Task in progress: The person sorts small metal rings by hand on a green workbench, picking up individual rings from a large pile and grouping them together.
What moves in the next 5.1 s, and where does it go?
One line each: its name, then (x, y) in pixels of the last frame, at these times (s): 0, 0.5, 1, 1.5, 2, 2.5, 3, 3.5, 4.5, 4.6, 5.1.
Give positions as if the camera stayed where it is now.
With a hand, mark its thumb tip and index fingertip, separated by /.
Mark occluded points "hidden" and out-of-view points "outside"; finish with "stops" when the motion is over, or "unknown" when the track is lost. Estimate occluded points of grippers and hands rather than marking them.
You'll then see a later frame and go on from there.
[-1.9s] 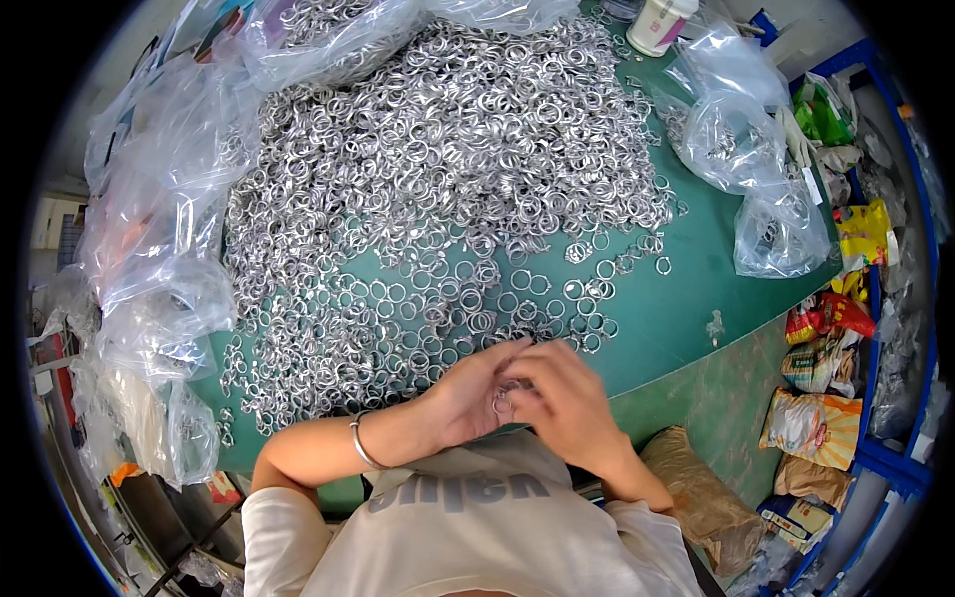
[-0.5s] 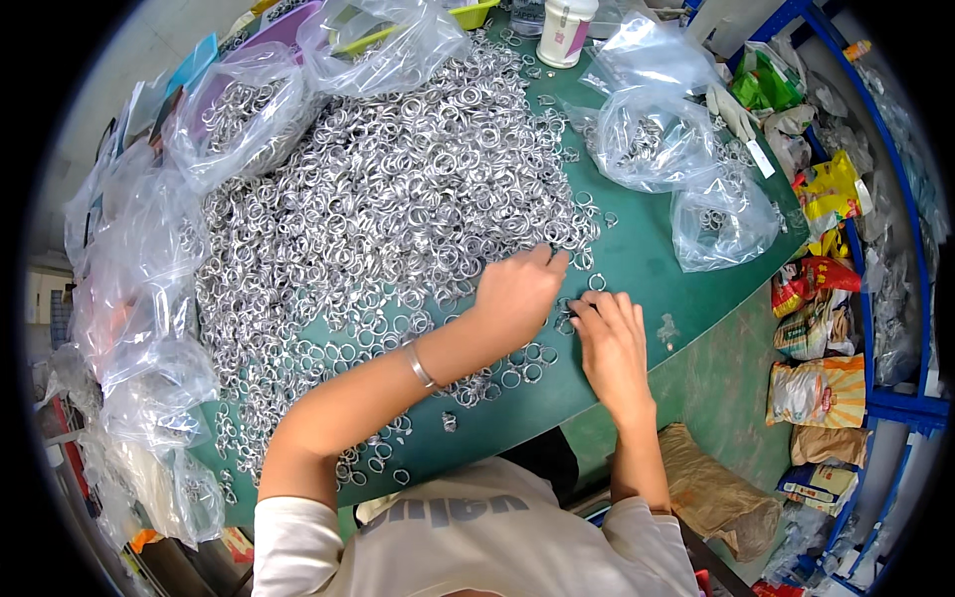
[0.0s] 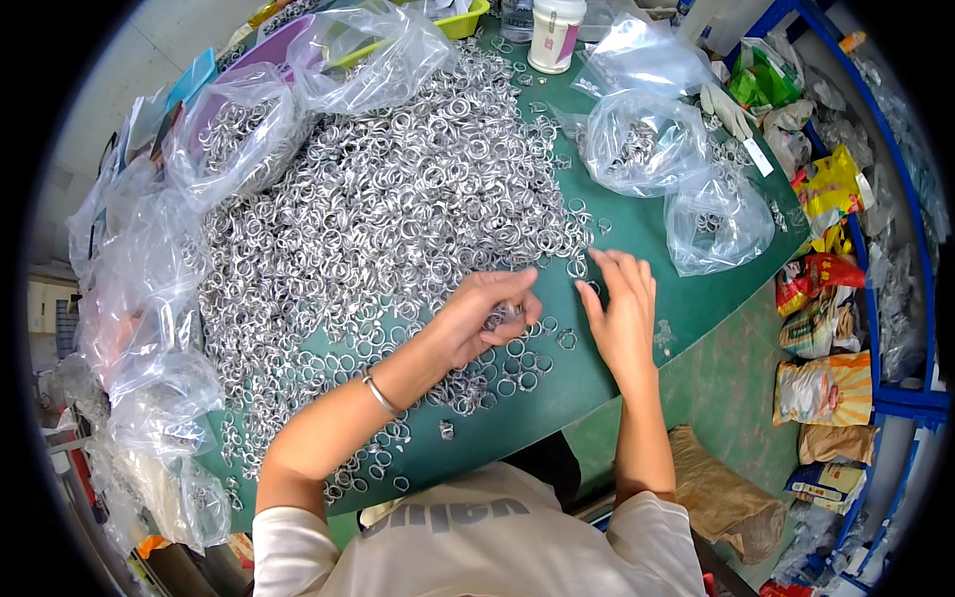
handful of silver rings: (506, 312) (521, 296) (522, 292) (523, 279) (524, 265) (525, 250) (388, 189) (248, 142) hidden hidden hidden
small bunch of silver rings: (567, 330) (566, 340) (628, 325) (619, 265) (645, 255) (631, 259) hidden hidden hidden hidden hidden
left hand: (530, 277)/(520, 299) (555, 294)/(555, 302) (557, 290)/(557, 295) (571, 274)/(570, 262) (579, 212)/(576, 210) (555, 224)/(573, 228) (511, 289)/(538, 299) (235, 115)/(254, 115) (215, 108)/(211, 99) (236, 129)/(232, 129) (230, 141)/(233, 124)
right hand: (586, 287)/(594, 272) (577, 341)/(586, 335) (637, 323)/(621, 304) (617, 256)/(616, 262) (640, 243)/(633, 229) (642, 238)/(625, 236) (493, 328)/(487, 306) (494, 323)/(485, 316) (290, 84)/(275, 67) (276, 128)/(254, 111) (317, 134)/(301, 110)

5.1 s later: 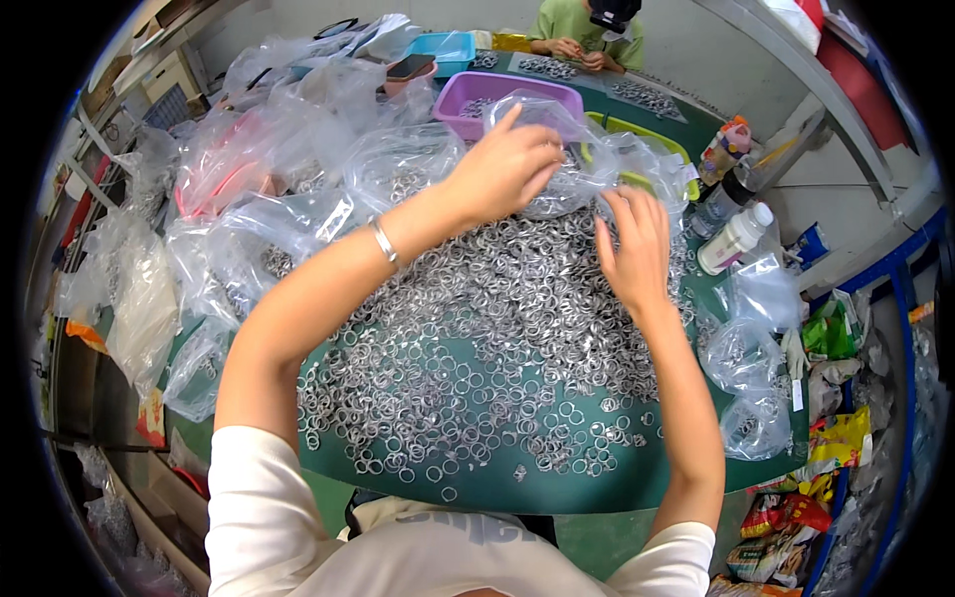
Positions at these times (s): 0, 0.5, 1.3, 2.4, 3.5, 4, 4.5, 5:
small bunch of silver rings: hidden hidden hidden (643, 465) (647, 473) (659, 439) hidden hidden
left hand: (551, 168)/(561, 159) (510, 430)/(527, 415) (549, 414)/(570, 405) (563, 440)/(573, 436) (559, 428)/(570, 422) (564, 425)/(578, 416) (588, 411)/(590, 404) (578, 406)/(585, 414)
right hand: (601, 223)/(608, 200) (602, 448)/(606, 440) (615, 452)/(622, 441) (654, 468)/(649, 449) (640, 475)/(648, 468) (653, 444)/(666, 427) (619, 417)/(625, 402) (625, 414)/(628, 410)

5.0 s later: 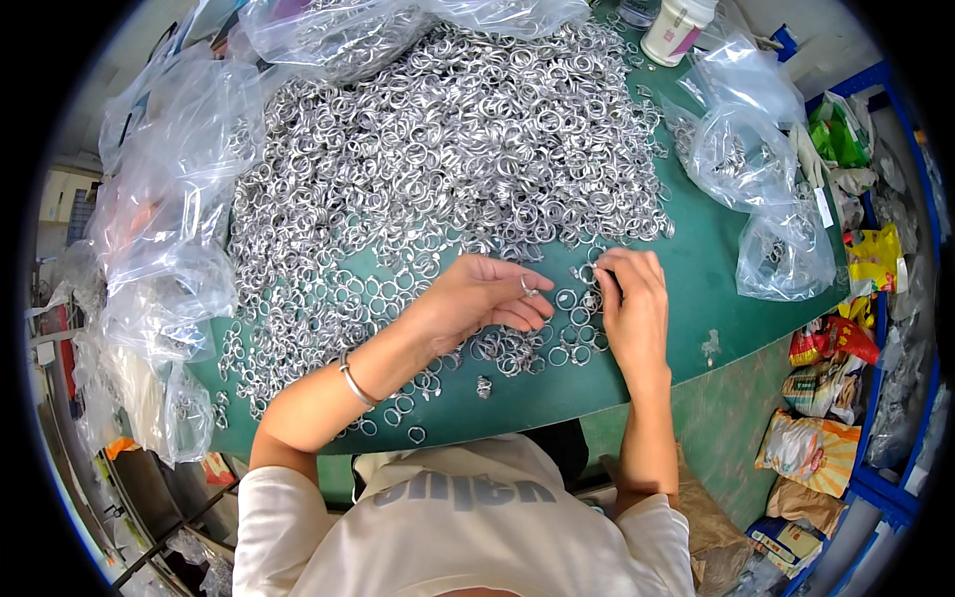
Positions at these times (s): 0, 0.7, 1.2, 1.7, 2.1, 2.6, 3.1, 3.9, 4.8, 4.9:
small bunch of silver rings: hidden (622, 299) (654, 337) (592, 350) (562, 354) (563, 387) (580, 373) hidden hidden hidden
handful of silver rings: (527, 290) (509, 296) hidden hidden hidden hidden hidden (439, 319) hidden hidden
left hand: (528, 280)/(546, 286) (504, 296)/(521, 284) (484, 318)/(502, 299) (520, 369)/(540, 339) (541, 374)/(561, 341) (526, 386)/(545, 358) (503, 367)/(524, 367) (431, 295)/(438, 310) (472, 341)/(472, 329) (471, 343)/(469, 332)
right hand: (601, 271)/(604, 264) (631, 295)/(625, 281) (646, 343)/(655, 340) (620, 345)/(606, 345) (596, 368)/(564, 334) (552, 395)/(542, 376) (584, 376)/(576, 358) (560, 331)/(558, 313) (537, 342)/(538, 325) (551, 337)/(557, 321)

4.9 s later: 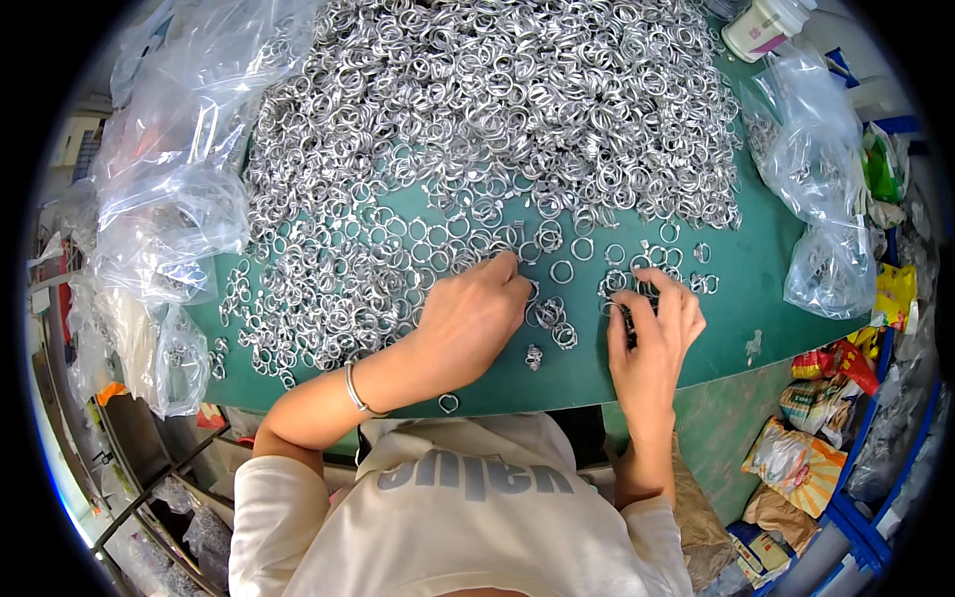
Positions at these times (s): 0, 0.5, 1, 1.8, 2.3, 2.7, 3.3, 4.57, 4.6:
handful of silver rings: hidden hidden (457, 277) (459, 275) (460, 275) hidden hidden (316, 332) (314, 333)
silver metal ring: hidden hidden (650, 280) (617, 290) (594, 297) (598, 299) hidden hidden hidden
left hand: (521, 307)/(520, 294) (525, 300)/(524, 293) (438, 285)/(469, 262) (480, 271)/(481, 253) (487, 284)/(496, 258) (470, 305)/(467, 281) (429, 350)/(427, 326) (339, 338)/(337, 324) (339, 338)/(336, 325)
right hand: (607, 311)/(618, 296) (606, 297)/(616, 287) (652, 288)/(657, 280) (574, 262)/(577, 243) (599, 278)/(596, 294) (581, 299)/(592, 295) (527, 332)/(529, 315) (433, 323)/(426, 301) (425, 324)/(417, 302)

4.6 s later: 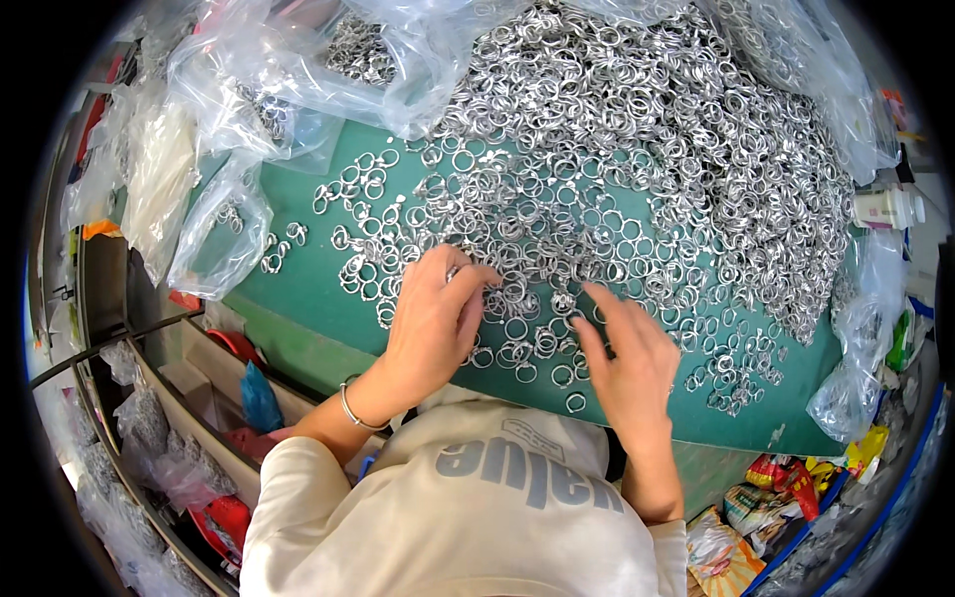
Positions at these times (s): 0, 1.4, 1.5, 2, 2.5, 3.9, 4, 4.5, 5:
handful of silver rings: (454, 275) hidden hidden (441, 358) hidden (360, 269) (360, 279) hidden hidden
left hand: (478, 293)/(493, 279) (419, 298)/(426, 275) (406, 302)/(414, 278) (433, 309)/(477, 340) (399, 298)/(417, 285) (360, 252)/(375, 245) (366, 263)/(381, 257) (404, 234)/(405, 216) (424, 243)/(418, 224)
right hand: (589, 320)/(597, 298) (549, 302)/(548, 276) (579, 299)/(576, 280) (473, 355)/(441, 322) (460, 257)/(454, 242) (514, 271)/(514, 252) (534, 267)/(531, 246) (468, 250)/(471, 241) (522, 266)/(518, 251)

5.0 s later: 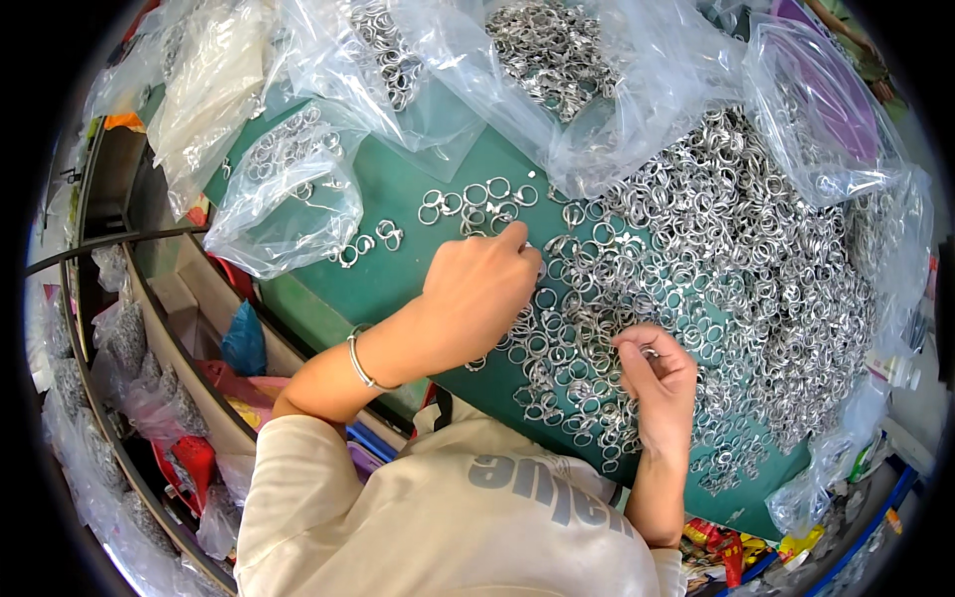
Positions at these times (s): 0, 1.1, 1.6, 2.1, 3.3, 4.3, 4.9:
handful of silver rings: hidden (502, 282) (445, 283) hidden hidden hidden hidden
small bunch of silver rings: (645, 352) hidden (591, 333) (639, 372) (574, 360) hidden (564, 356)
silver metal ring: hidden hidden hidden hidden hidden (470, 329) (429, 366)
left hand: (526, 288)/(525, 267) (514, 285)/(541, 284) (485, 272)/(485, 261) (529, 164)/(516, 140) (441, 330)/(453, 321) (469, 353)/(465, 335) (409, 361)/(429, 369)
right hand: (619, 352)/(620, 337) (588, 361)/(602, 327) (566, 349)/(570, 340) (662, 357)/(649, 353) (571, 365)/(574, 355) (491, 341)/(502, 338) (522, 358)/(520, 347)

